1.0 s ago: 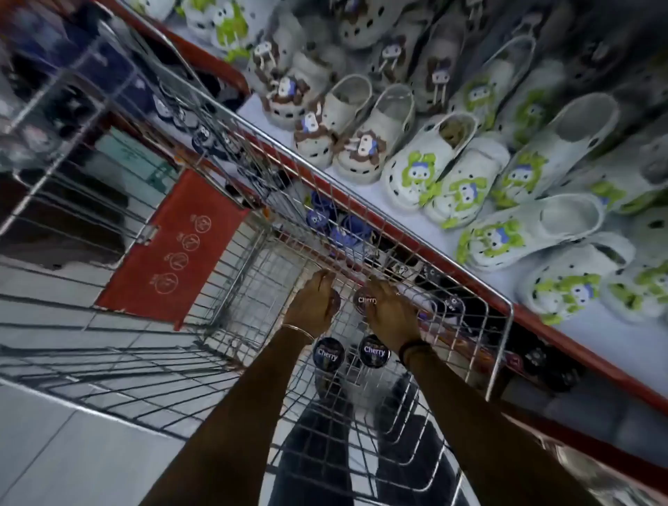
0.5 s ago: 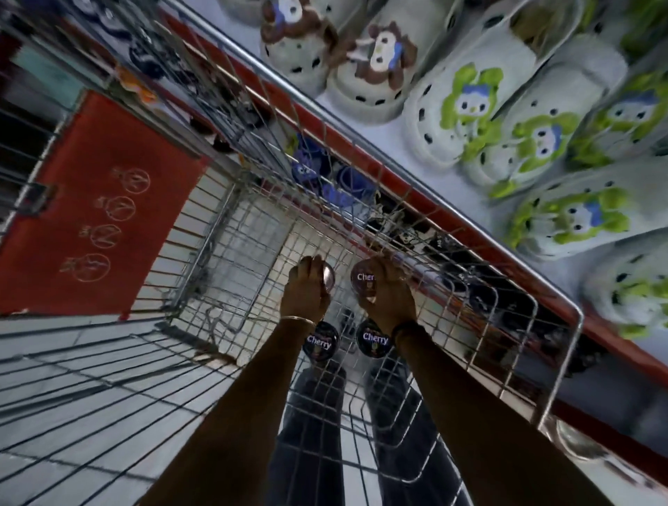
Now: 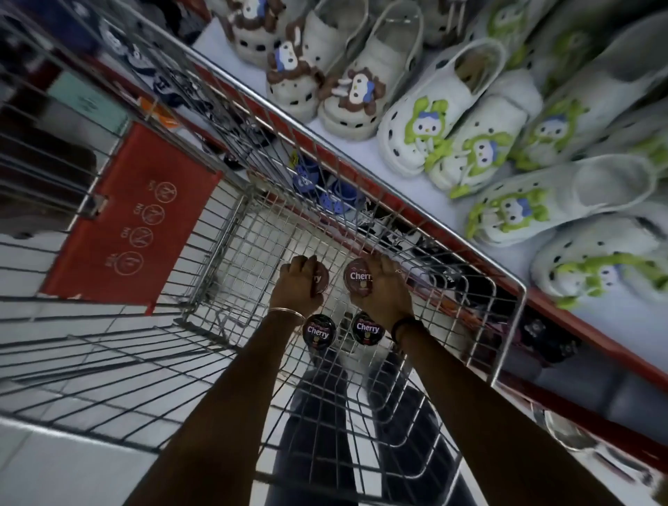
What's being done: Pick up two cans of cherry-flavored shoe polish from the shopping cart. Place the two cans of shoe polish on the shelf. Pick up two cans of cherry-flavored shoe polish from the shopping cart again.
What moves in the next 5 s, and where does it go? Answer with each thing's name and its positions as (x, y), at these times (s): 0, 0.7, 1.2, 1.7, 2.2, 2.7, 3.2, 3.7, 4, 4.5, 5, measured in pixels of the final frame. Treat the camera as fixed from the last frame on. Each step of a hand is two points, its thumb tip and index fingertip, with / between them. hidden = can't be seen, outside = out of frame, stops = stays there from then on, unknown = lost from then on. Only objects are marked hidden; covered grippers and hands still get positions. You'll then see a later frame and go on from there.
brown Cherry shoe polish tin: (314, 276) (410, 253) hidden hidden outside outside hidden hidden hidden hidden hidden
brown Cherry shoe polish tin: (361, 276) (530, 254) hidden hidden hidden outside hidden hidden hidden hidden hidden
left hand: (319, 296)/(312, 256) (440, 317)/(419, 212) unknown
right hand: (350, 296)/(363, 257) (513, 316)/(556, 215) unknown

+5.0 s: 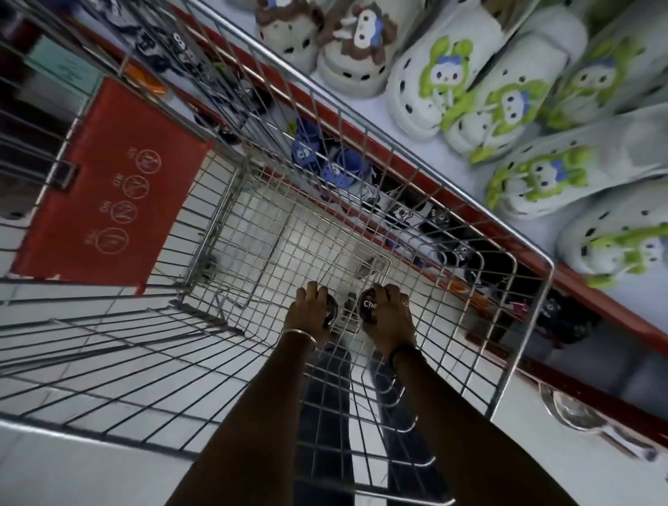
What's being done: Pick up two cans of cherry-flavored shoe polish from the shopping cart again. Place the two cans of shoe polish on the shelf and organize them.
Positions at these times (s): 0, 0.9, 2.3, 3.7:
black Cherry shoe polish tin: (323, 309) outside hidden hidden
black Cherry shoe polish tin: (374, 306) outside hidden hidden
left hand: (329, 329)/(322, 292) (606, 348)/(569, 147) unknown
right hand: (364, 324)/(375, 287) outside unknown

